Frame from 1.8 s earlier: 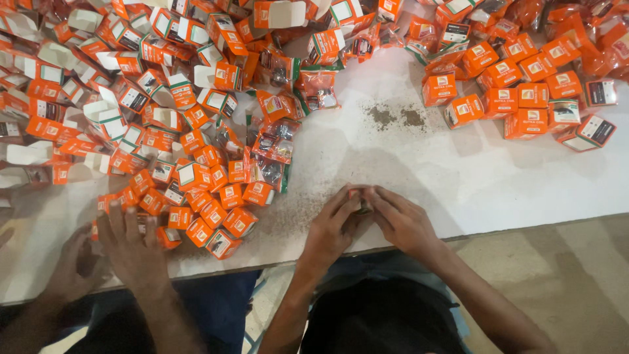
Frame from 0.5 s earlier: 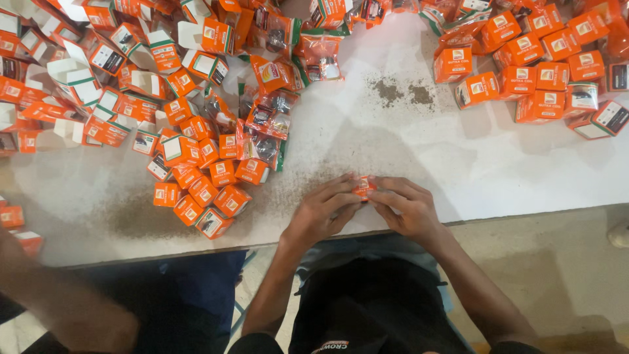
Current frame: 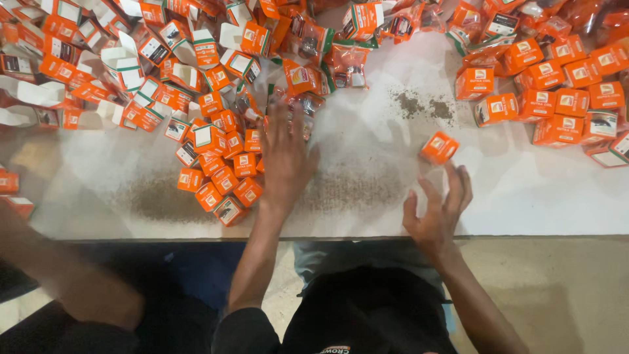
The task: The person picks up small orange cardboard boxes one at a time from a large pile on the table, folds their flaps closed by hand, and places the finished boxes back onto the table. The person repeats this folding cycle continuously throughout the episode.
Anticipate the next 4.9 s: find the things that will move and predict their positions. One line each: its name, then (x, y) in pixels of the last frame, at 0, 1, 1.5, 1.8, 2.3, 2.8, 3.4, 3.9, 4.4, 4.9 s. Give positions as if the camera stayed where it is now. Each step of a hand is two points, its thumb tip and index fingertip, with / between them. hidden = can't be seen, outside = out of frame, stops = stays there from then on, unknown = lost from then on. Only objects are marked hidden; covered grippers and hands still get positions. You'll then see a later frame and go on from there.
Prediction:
small orange cardboard box: (439, 148) (475, 127) stops
small orange cardboard box: (253, 38) (269, 20) (358, 161) (363, 180) (353, 140) (345, 126) (353, 123) stops
orange and clear plastic packet: hidden (396, 198) (421, 174) (400, 171) (367, 124) (362, 97) (357, 112) (354, 123) hidden hidden
left hand: (316, 145)/(298, 113) (294, 50)/(283, 22) (370, 171)/(362, 136) (368, 192)/(362, 175) (376, 153)/(361, 99) (363, 148)/(348, 98) (360, 146)/(347, 103) (347, 138)/(338, 113) (348, 127)/(347, 115) (347, 144)/(355, 125)
right hand: (411, 193)/(416, 179) (402, 182)/(397, 198) (407, 185)/(431, 159) (396, 182)/(410, 155) (356, 145)/(376, 128) (354, 131)/(362, 106) (363, 147)/(356, 135) (358, 140)/(365, 110) (361, 146)/(357, 124) (360, 143)/(361, 124)

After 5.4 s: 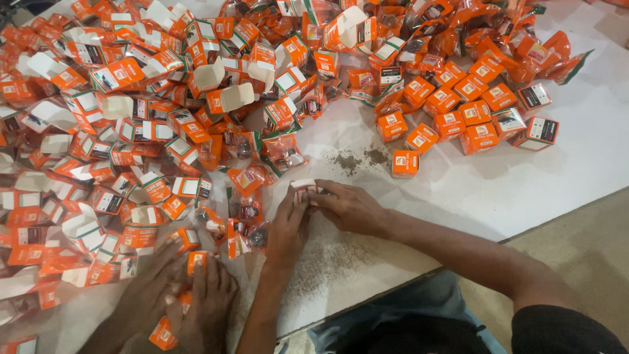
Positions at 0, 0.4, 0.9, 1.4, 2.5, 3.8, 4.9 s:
small orange cardboard box: (304, 193) (310, 198) (306, 194) (309, 192) (344, 131) stops
small orange cardboard box: (192, 188) (192, 188) (192, 188) (192, 188) (187, 171) (332, 239) (341, 241)
orange and clear plastic packet: hidden hidden hidden hidden (362, 264) (338, 236) (344, 243)
left hand: (309, 210)/(307, 195) (311, 206)/(305, 208) (308, 209)/(306, 199) (314, 219)/(310, 203) (210, 169)/(176, 159) (353, 258)/(326, 219) (354, 261)/(333, 228)
right hand: (321, 211)/(309, 194) (325, 201)/(313, 190) (318, 207)/(309, 198) (322, 208)/(311, 195) (359, 260)/(348, 254) (349, 257)/(338, 239) (354, 264)/(351, 242)

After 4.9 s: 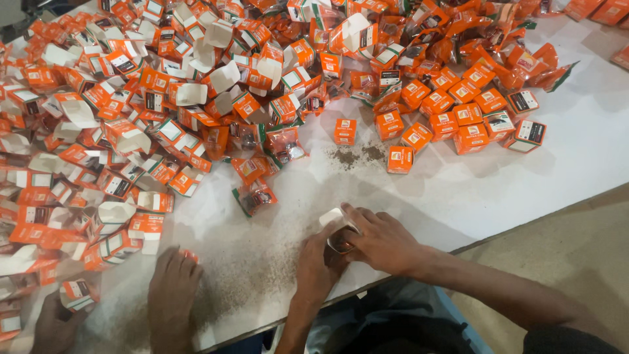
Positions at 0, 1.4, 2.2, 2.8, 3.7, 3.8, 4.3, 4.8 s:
small orange cardboard box: (338, 234) (311, 201) (313, 209) (317, 205) hidden hidden hidden hidden
small orange cardboard box: (185, 181) (185, 181) (185, 181) (185, 181) (185, 181) (185, 181) (246, 209) (332, 228)
orange and clear plastic packet: (255, 197) (255, 197) (255, 197) (255, 197) (285, 224) (305, 232) (374, 257) (351, 223)
left hand: (350, 258)/(331, 224) (305, 213)/(308, 202) (311, 228)/(307, 221) (316, 223)/(313, 212) (291, 233)/(275, 201) (249, 206)/(229, 185) (260, 211)/(248, 218) (348, 246)/(327, 210)
right hand: (350, 259)/(348, 238) (322, 211)/(313, 204) (323, 219)/(313, 212) (329, 220)/(318, 210) (308, 231)/(281, 209) (318, 242)/(293, 228) (371, 245)/(369, 253) (360, 236)/(372, 208)

